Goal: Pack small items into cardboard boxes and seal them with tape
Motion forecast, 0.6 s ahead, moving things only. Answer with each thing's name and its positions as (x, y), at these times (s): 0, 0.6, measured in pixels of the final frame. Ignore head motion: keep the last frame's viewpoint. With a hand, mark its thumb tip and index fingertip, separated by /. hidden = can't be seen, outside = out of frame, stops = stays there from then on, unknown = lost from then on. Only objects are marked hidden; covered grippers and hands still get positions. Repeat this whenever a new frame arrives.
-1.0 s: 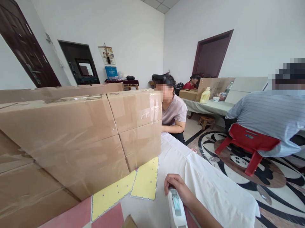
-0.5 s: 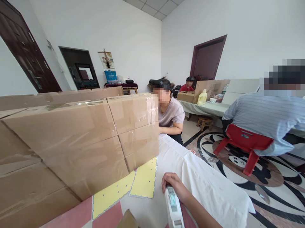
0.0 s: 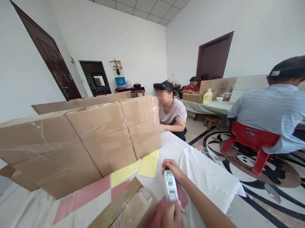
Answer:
left hand: (180, 197)/(184, 214) (181, 201)/(185, 202)

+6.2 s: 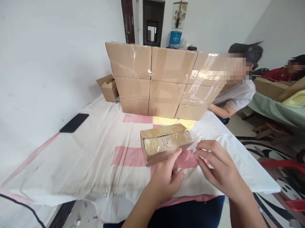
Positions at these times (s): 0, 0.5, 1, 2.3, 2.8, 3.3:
small taped cardboard box with printed text: (166, 143) (164, 143) (164, 140) hidden (194, 116) hidden
left hand: (180, 167)/(181, 148) (161, 151)/(160, 132) (161, 151)/(158, 133) (165, 159)/(166, 153) (123, 118)/(125, 116) (131, 120)/(132, 122)
right hand: (198, 156)/(191, 155) (171, 132)/(167, 136) (165, 132)/(165, 136) unknown

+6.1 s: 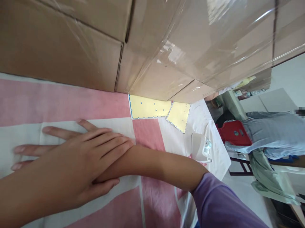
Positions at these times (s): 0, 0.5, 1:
left hand: (120, 180)/(140, 143) (122, 165)/(132, 143) (78, 122)/(76, 146)

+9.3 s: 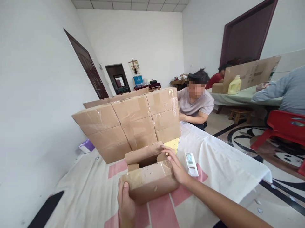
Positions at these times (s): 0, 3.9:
plain cardboard box with notched flaps: (149, 176) (158, 180)
left hand: (124, 183)/(125, 175) (150, 185)/(148, 176)

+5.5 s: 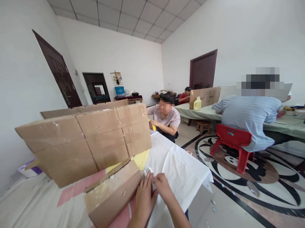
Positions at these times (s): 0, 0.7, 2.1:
white tape dispenser: (149, 174) (153, 185) (153, 184)
right hand: (154, 179)/(155, 185) (155, 183)/(157, 188) (159, 189)/(161, 195)

